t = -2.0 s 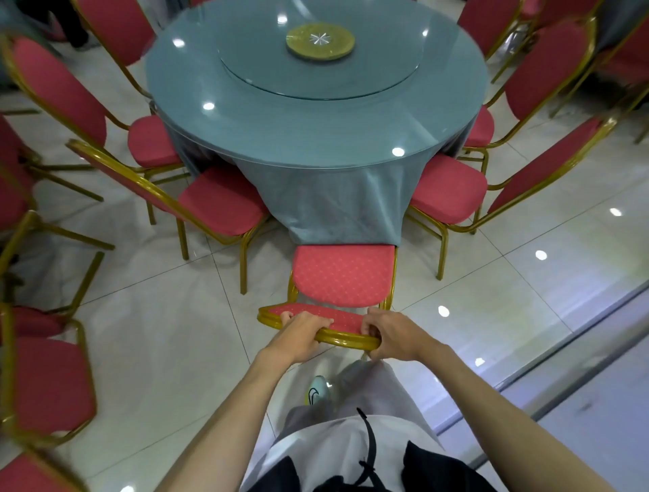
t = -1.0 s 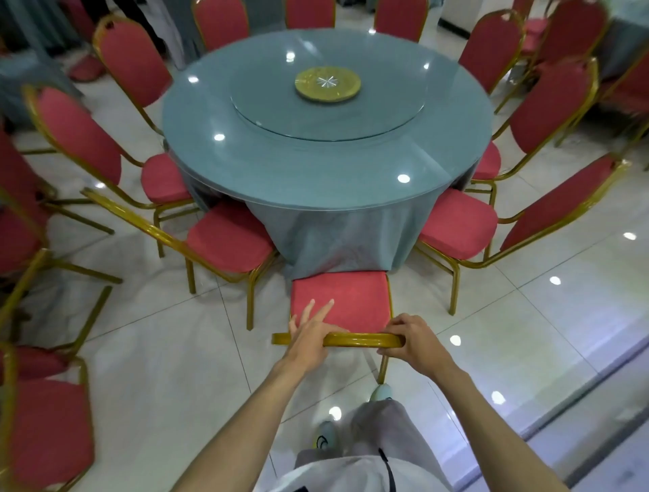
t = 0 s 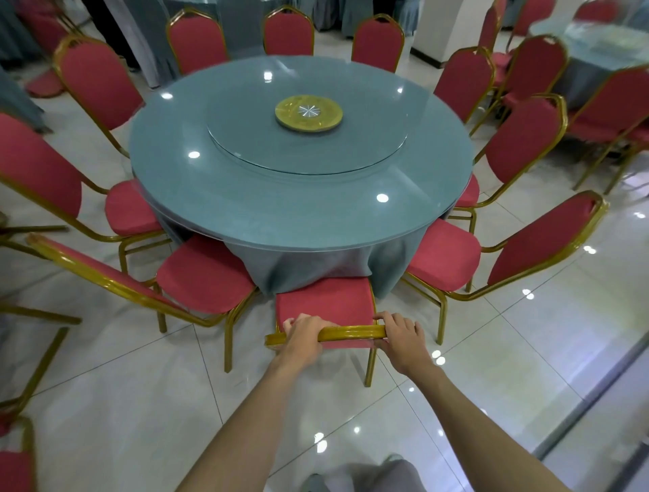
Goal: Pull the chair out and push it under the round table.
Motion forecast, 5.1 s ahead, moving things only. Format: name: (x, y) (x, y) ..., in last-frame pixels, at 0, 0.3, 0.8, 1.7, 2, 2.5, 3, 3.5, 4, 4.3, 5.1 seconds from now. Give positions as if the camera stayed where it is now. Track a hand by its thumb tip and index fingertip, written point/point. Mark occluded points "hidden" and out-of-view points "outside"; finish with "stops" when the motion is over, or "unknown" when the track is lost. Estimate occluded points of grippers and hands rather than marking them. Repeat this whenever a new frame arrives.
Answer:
red chair with gold frame: (326, 317) (325, 311) (328, 313) (365, 308) stops
left hand: (312, 335)/(342, 326) (315, 328)/(341, 320) (330, 339)/(342, 320) (471, 310)/(481, 302) (531, 275)/(542, 270) (545, 217)/(552, 208) (538, 176)/(546, 171) (550, 186)/(556, 180) (581, 211)/(586, 203) (612, 217)/(584, 225) (587, 228)/(579, 230)
right hand: (370, 338)/(376, 319) (369, 331)/(375, 314) (374, 334)/(378, 309) (575, 311)/(565, 306) (627, 283)/(617, 277) (626, 214)/(619, 211) (599, 162)/(593, 161) (576, 170)/(570, 169) (576, 194)/(575, 194) (586, 195)/(584, 206) (621, 197)/(592, 204)

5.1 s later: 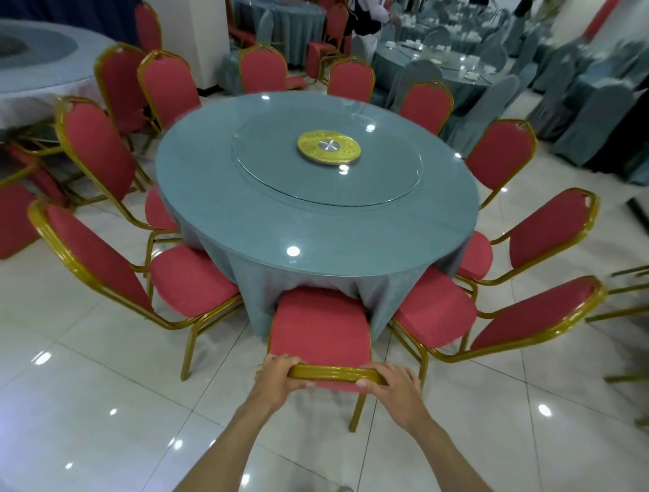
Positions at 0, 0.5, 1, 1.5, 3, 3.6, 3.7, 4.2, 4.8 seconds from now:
red chair with gold frame: (472, 314) (472, 314) (472, 314) (472, 314) (472, 314) (471, 304) (470, 304) (459, 307) (450, 303)
left hand: (318, 387)/(309, 378) (320, 377)/(302, 372) (370, 359)/(363, 378) (446, 383)/(447, 394) (560, 303)/(574, 298) (612, 300)/(592, 300) (615, 300)/(593, 300) (612, 297)/(589, 299) (605, 302)/(605, 299)
right hand: (360, 380)/(359, 372) (364, 378)/(372, 356) (458, 393)/(450, 384) (587, 433)/(577, 429) (608, 278)/(602, 278) (610, 285)/(602, 277) (609, 285)/(600, 277) (591, 277)/(593, 280) (620, 271)/(618, 271)

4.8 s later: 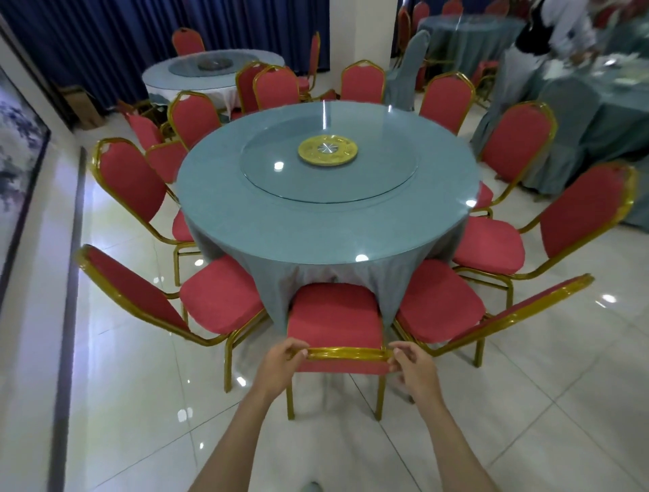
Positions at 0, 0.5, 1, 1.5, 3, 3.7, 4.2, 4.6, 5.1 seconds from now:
left hand: (307, 353)/(310, 351) (270, 384)/(280, 378) (81, 403)/(93, 394) outside outside (8, 123)/(12, 120) (30, 98)/(34, 96) (59, 90)/(62, 88) (84, 73)/(87, 72)
right hand: (399, 354)/(391, 350) (345, 366)/(338, 363) (177, 364)/(163, 365) (51, 343)/(39, 343) (26, 169)/(20, 168) (52, 124)/(45, 122) (64, 108)/(59, 107) (79, 96)/(73, 94) (106, 77)/(102, 76)

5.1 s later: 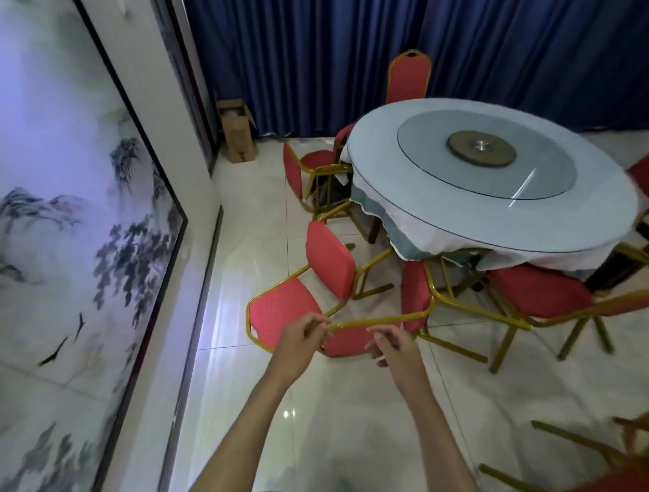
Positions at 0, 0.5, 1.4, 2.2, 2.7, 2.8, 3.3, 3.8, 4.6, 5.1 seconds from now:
red chair with gold frame: (396, 320) (396, 320) (396, 320) (394, 310) (378, 300) (376, 299) (374, 283) (374, 265) (402, 264) (445, 272)
left hand: (322, 327)/(331, 327) (323, 264)/(329, 263) (320, 315)/(324, 313) (299, 338)/(303, 331) (310, 317)/(311, 310) (301, 319)/(302, 315) (307, 296)/(298, 294) (309, 265)/(303, 260) (361, 275)/(361, 269) (412, 286)/(417, 273)
right hand: (377, 338)/(369, 335) (363, 287)/(357, 285) (358, 319)/(354, 307) (349, 312)/(348, 314) (339, 301)/(337, 303) (339, 299)/(336, 300) (345, 282)/(335, 281) (325, 260)/(324, 259) (378, 272)/(369, 267) (449, 285)/(441, 277)

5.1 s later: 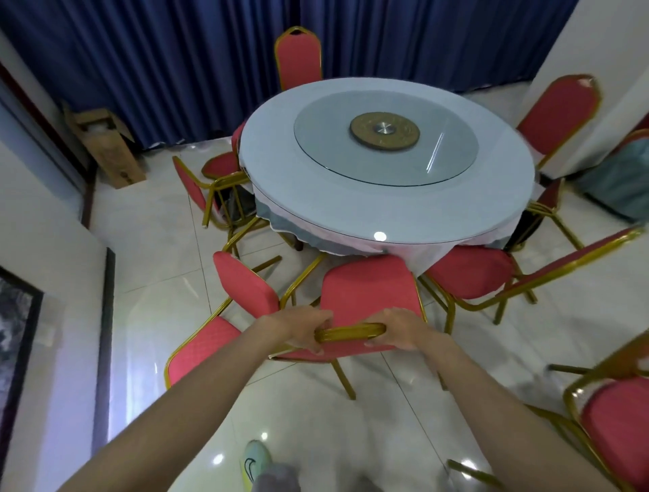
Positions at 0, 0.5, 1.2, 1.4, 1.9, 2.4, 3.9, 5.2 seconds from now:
red chair with gold frame: (360, 312) (407, 314) (396, 292) (396, 288) (392, 293) (393, 299) stops
red chair with gold frame: (228, 317) (228, 317) (228, 317) (228, 317) (228, 317) (228, 317) (228, 317) (263, 323)
left hand: (320, 354)/(324, 332) (360, 342)/(365, 345) (361, 307)/(367, 312) (364, 305)/(368, 307) (335, 316)/(343, 312) (205, 339)/(218, 337) (113, 387)/(121, 384) (170, 394)/(171, 395)
right hand: (363, 342)/(352, 334) (455, 340)/(426, 325) (448, 329)/(426, 317) (446, 323)/(428, 310) (406, 311)/(396, 299) (283, 308)/(273, 310) (177, 332)/(171, 339) (199, 379)/(196, 374)

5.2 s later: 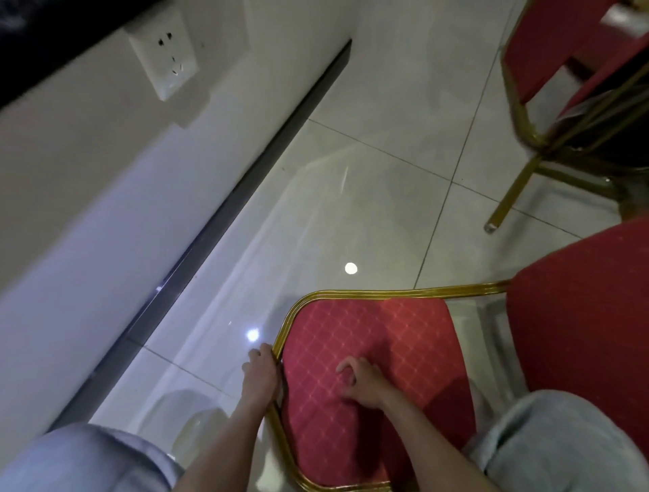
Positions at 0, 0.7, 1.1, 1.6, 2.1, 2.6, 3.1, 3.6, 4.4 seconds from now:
red chair with gold frame: (477, 365) (483, 365) (527, 389) (622, 431) outside outside outside outside hidden
left hand: (274, 359)/(273, 360) (269, 351)/(259, 345) (210, 393)/(203, 366) unknown
right hand: (336, 395)/(337, 378) (379, 371)/(366, 366) (505, 419)/(481, 427) unknown

